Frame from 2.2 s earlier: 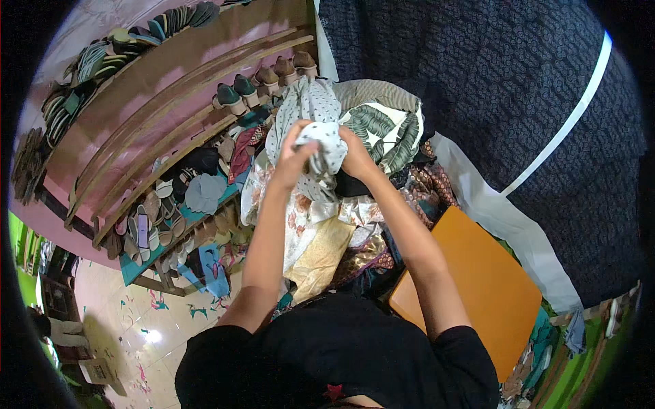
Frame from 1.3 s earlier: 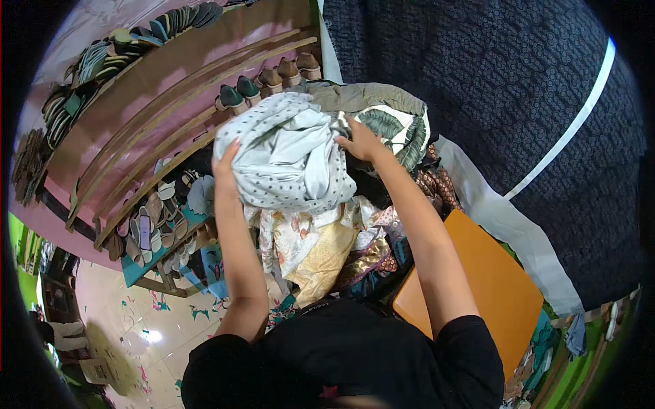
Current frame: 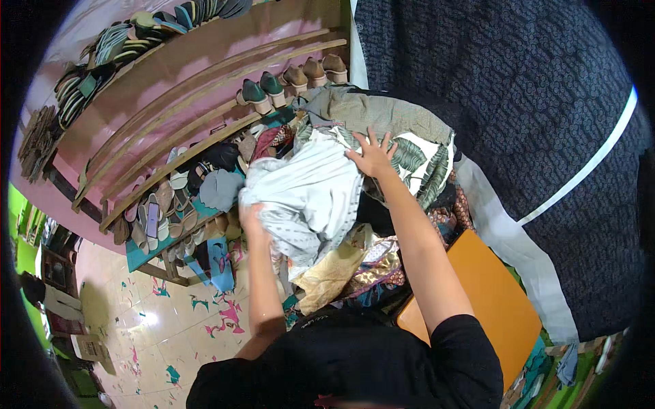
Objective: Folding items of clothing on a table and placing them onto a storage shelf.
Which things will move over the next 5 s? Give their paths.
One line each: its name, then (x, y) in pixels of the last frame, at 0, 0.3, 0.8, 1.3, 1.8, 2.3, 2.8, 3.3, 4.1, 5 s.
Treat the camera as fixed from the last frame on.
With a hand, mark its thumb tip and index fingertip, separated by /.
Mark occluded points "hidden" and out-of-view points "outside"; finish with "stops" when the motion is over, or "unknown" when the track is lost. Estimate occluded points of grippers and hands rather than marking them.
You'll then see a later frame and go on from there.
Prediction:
white dotted garment: (303, 196) (244, 215) (223, 204) (258, 213) (289, 244) (310, 258) (309, 235) (302, 232) hidden hidden
left hand: (258, 205)/(255, 194) (151, 233)/(164, 207) (139, 208)/(157, 179) (186, 202)/(213, 165) (247, 242)/(281, 242) (318, 222)/(318, 211) (311, 201)/(303, 186) (285, 211)/(280, 201) unknown

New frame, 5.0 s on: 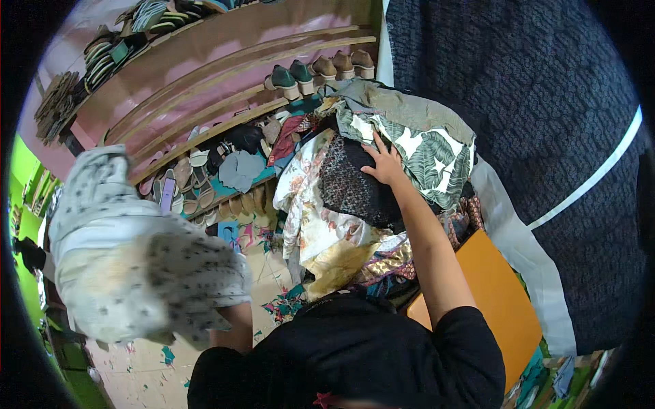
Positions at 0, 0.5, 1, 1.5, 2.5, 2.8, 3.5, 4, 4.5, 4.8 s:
white dotted garment: hidden (273, 221) (445, 283) (542, 350) (493, 323) (492, 326) (489, 336) (487, 337) (479, 323) (484, 315)
right hand: (366, 171)/(365, 148) (343, 251)/(335, 212) (466, 314)/(479, 301) (584, 359)/(591, 347) (461, 353)/(473, 349) (476, 344)/(481, 342) (517, 351)/(519, 353) (491, 351)/(499, 349) (483, 322)/(493, 318) (462, 318)/(477, 301)

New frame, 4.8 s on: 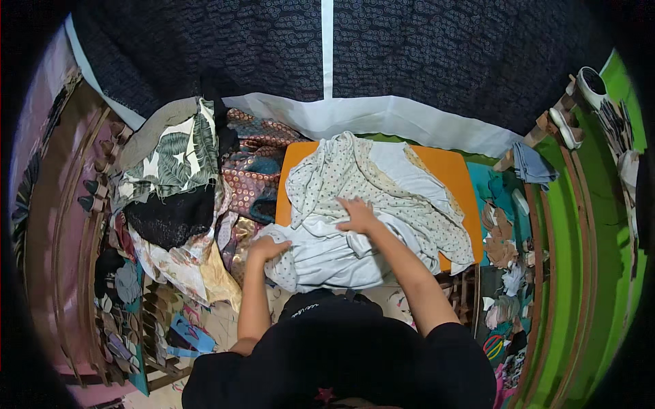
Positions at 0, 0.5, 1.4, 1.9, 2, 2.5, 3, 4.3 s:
white dotted garment: (358, 204) (380, 210) (377, 207) (373, 196) (373, 200) (373, 202) (360, 207) (368, 202)
left hand: (290, 241)/(273, 245) (326, 223)/(313, 205) (329, 197)/(326, 181) (248, 182)/(239, 174) (255, 193)/(243, 186) (327, 179)/(315, 170) (277, 188)/(262, 185) (322, 205)/(318, 199)
right hand: (341, 226)/(341, 199) (453, 170)/(461, 170) (376, 195)/(374, 169) (464, 158)/(469, 155) (481, 171)/(485, 171) (420, 188)/(421, 187) (425, 200)/(437, 192) (369, 226)/(366, 203)

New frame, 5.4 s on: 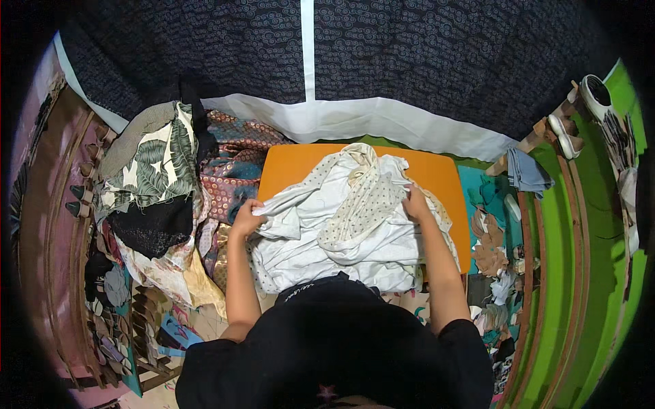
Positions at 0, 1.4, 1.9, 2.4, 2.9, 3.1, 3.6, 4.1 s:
white dotted garment: (346, 218) (352, 227) (333, 235) (343, 228) (343, 213) (350, 198) (344, 208) (356, 211)
left hand: (266, 218)/(262, 209) (217, 202)/(210, 199) (142, 175)/(154, 169) (309, 227)/(299, 212) (228, 137)/(217, 135) (204, 119)/(194, 122) (242, 196)/(226, 192) (266, 156)/(270, 155)
right hand: (405, 201)/(404, 190) (480, 216)/(484, 214) (567, 211)/(567, 206) (346, 205)/(359, 185) (499, 130)/(505, 130) (521, 128)/(527, 128) (444, 177)/(456, 164) (436, 145)/(436, 146)

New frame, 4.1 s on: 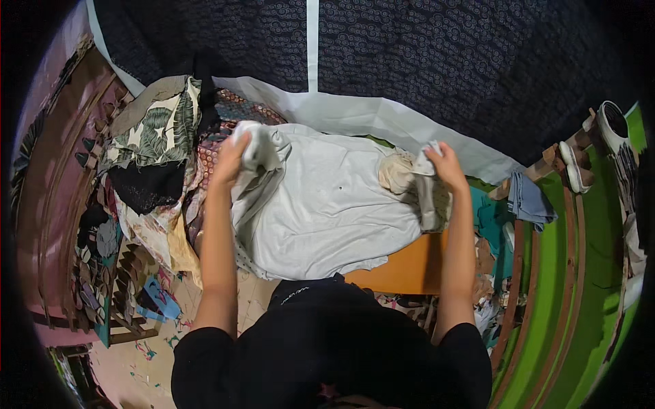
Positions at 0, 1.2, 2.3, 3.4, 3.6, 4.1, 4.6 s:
white dotted garment: (327, 202) (285, 216) (306, 215) (319, 207) (320, 206) (321, 205) (320, 200)
left hand: (249, 135)/(255, 136) (218, 140)/(226, 146) (227, 141)/(240, 143) (275, 206)/(275, 205) (275, 211)/(270, 202) (273, 203)/(277, 203) (265, 214)/(262, 209)
right hand: (425, 150)/(426, 151) (366, 161)/(376, 152) (392, 164)/(396, 169) (354, 229)/(361, 226) (357, 229)/(361, 225) (347, 236)/(356, 241) (342, 216)/(340, 206)

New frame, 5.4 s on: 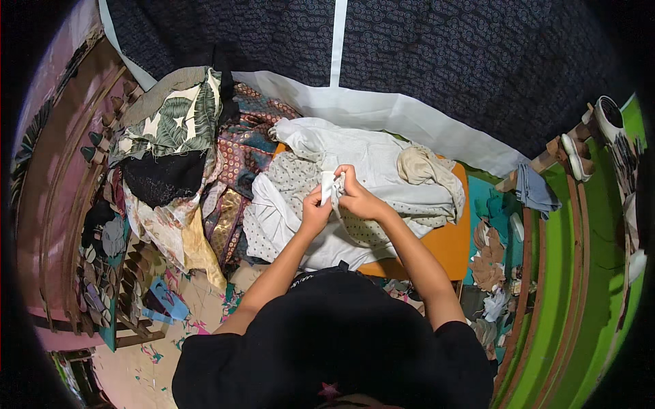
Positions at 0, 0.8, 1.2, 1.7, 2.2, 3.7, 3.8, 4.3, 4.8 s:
white dotted garment: (350, 186) (347, 189) (341, 195) (356, 176) (408, 113) (389, 178) (392, 168) (400, 124) (378, 146)
left hand: (333, 198)/(336, 195) (331, 221)/(321, 199) (261, 227)/(243, 228) (253, 138)/(256, 134) (268, 36)/(274, 20) (354, 177)/(354, 183) (365, 145)/(375, 152) (338, 75)/(341, 78) (297, 174)/(299, 173)
right hand: (339, 197)/(337, 175) (410, 109)/(409, 115) (389, 190)/(391, 159) (421, 177)/(425, 174) (548, 148)/(546, 140) (404, 202)/(413, 190) (402, 184)/(409, 176) (459, 135)/(459, 129) (438, 208)/(433, 209)

